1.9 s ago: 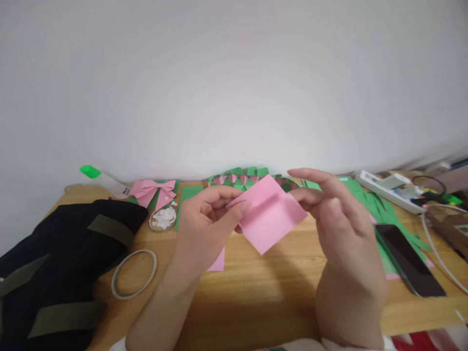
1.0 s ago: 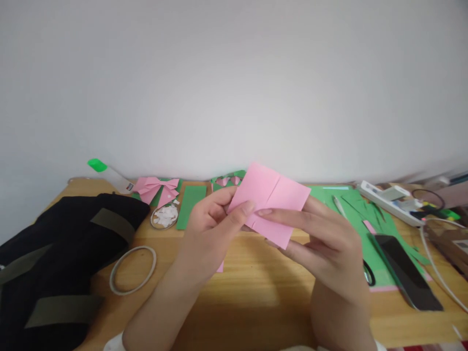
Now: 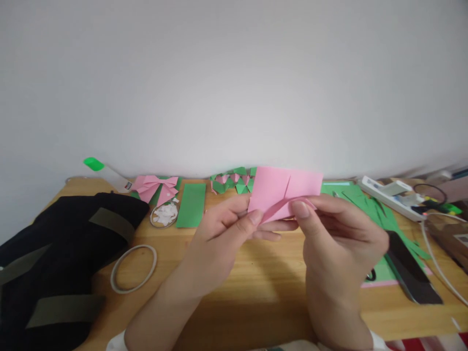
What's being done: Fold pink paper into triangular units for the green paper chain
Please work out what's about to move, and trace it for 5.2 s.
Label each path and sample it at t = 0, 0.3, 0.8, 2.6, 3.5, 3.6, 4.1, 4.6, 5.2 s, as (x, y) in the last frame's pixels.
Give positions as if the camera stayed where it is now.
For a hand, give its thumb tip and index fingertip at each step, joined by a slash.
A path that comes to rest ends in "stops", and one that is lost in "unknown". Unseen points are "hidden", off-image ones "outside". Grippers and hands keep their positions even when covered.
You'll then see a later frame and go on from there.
folded pink paper: (284, 195) (294, 190) (299, 193) (288, 198) (280, 197) stops
left hand: (269, 209)/(289, 203) (287, 220)/(290, 198) (280, 222)/(296, 209) (270, 229)/(281, 212) (274, 226)/(289, 215) (275, 226)/(289, 214) (274, 220)/(290, 212) (267, 218)/(283, 209) (269, 216)/(288, 212)
right hand: (289, 205)/(303, 199) (299, 201)/(312, 199) (311, 206)/(327, 203) unknown

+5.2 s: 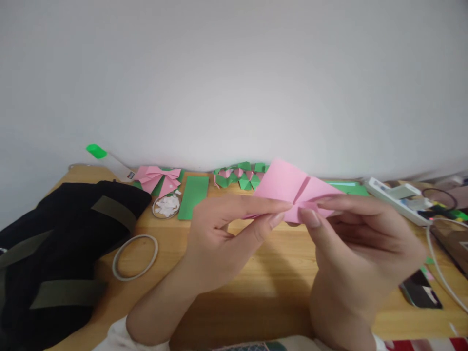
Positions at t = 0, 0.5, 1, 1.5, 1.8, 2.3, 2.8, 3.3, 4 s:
folded pink paper: (292, 192) (290, 192) (287, 190) (310, 188) (312, 187) (309, 192) (324, 189) (300, 190) (299, 184)
left hand: (278, 212)/(301, 209) (272, 207)/(270, 161) (274, 199)/(279, 195) (275, 199)/(282, 206) (270, 196)/(280, 208) (279, 209)/(284, 225) (262, 196)/(272, 212) (278, 215)/(278, 235) (279, 211)/(281, 234)
right hand: (294, 214)/(322, 202) (293, 209)/(338, 175) (270, 201)/(273, 202) (293, 192)/(303, 202) (295, 192)/(305, 199) (290, 197)/(299, 208) (302, 192)/(315, 203) (283, 204)/(289, 208) (308, 194)/(316, 210)

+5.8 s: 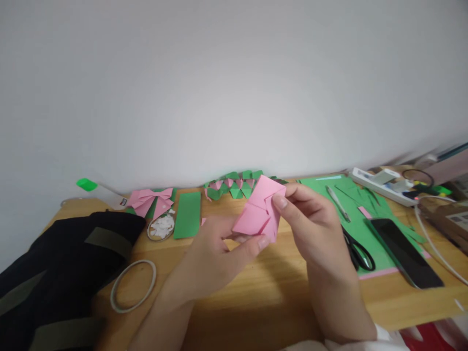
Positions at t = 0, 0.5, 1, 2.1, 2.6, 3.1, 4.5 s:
folded pink paper: (260, 210) (244, 207) (245, 221) (255, 208) (266, 200) (263, 201) (280, 199)
left hand: (264, 235)/(265, 246) (249, 206)/(247, 197) (248, 212)/(236, 200) (236, 209)/(251, 200) (250, 218)/(268, 207) (266, 227)/(271, 208) (259, 218)/(252, 224)
right hand: (272, 198)/(272, 210) (263, 205)/(260, 182) (263, 216)/(258, 190) (251, 239)/(244, 209) (267, 218)/(264, 215) (268, 208)/(273, 206) (290, 206)/(297, 207)

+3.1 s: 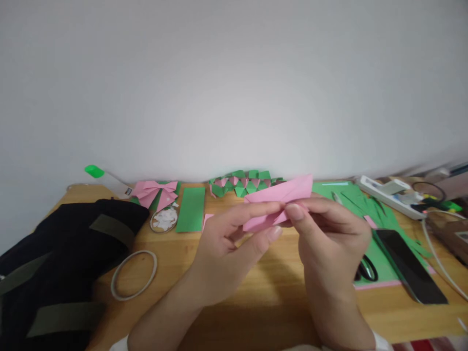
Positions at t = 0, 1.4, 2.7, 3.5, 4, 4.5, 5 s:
folded pink paper: (278, 200) (298, 200) (302, 200) (273, 201) (268, 200) (267, 201) (276, 198)
left hand: (279, 227)/(287, 208) (274, 217)/(267, 223) (270, 220)/(267, 221) (273, 218)/(278, 208) (264, 212)/(268, 198) (264, 213)/(267, 204) (266, 215)/(274, 203)
right hand: (281, 208)/(289, 206) (307, 208)/(316, 209) (316, 205)/(312, 210) (277, 210)/(281, 210) (280, 207)/(288, 179) (281, 207)/(288, 183) (292, 202)/(300, 186)

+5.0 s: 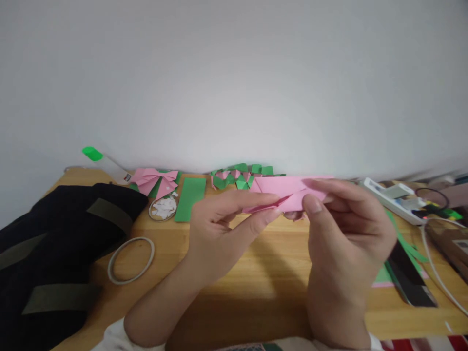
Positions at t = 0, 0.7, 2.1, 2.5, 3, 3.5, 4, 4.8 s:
folded pink paper: (286, 193) (286, 196) (314, 200) (314, 201) (317, 201) (309, 201) (288, 202) (283, 200)
left hand: (272, 210)/(284, 198) (272, 208)/(285, 202) (272, 213)/(284, 210) (268, 211)/(278, 211) (264, 209)/(272, 199) (278, 222)/(286, 196) (262, 209)/(272, 194) (265, 206)/(278, 197)
right hand: (302, 198)/(315, 181) (287, 207)/(306, 185) (292, 214)/(310, 210) (291, 216)/(312, 213) (288, 214)/(306, 209) (286, 217)/(300, 214) (298, 210)/(304, 190) (271, 214)/(309, 162)

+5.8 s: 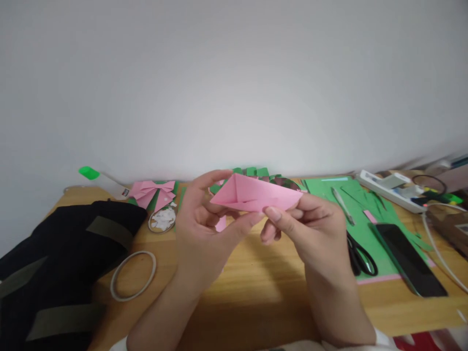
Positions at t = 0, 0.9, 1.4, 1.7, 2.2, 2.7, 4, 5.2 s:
folded pink paper: (256, 195) (260, 201) (265, 248) (257, 274) (250, 264) (252, 264) (251, 264) (255, 264)
left hand: (260, 210)/(230, 175) (232, 198)/(221, 183) (240, 261)/(243, 257) (247, 279)/(245, 277) (241, 262)/(244, 265) (242, 268)/(251, 265) (231, 295)/(241, 278) (231, 294)/(236, 275)
right hand: (262, 210)/(267, 218) (266, 216)/(270, 227) (285, 262)/(289, 247) (265, 285)/(263, 270) (259, 269)/(259, 274) (256, 266)/(260, 273) (257, 264)/(266, 274) (255, 299)/(255, 273)

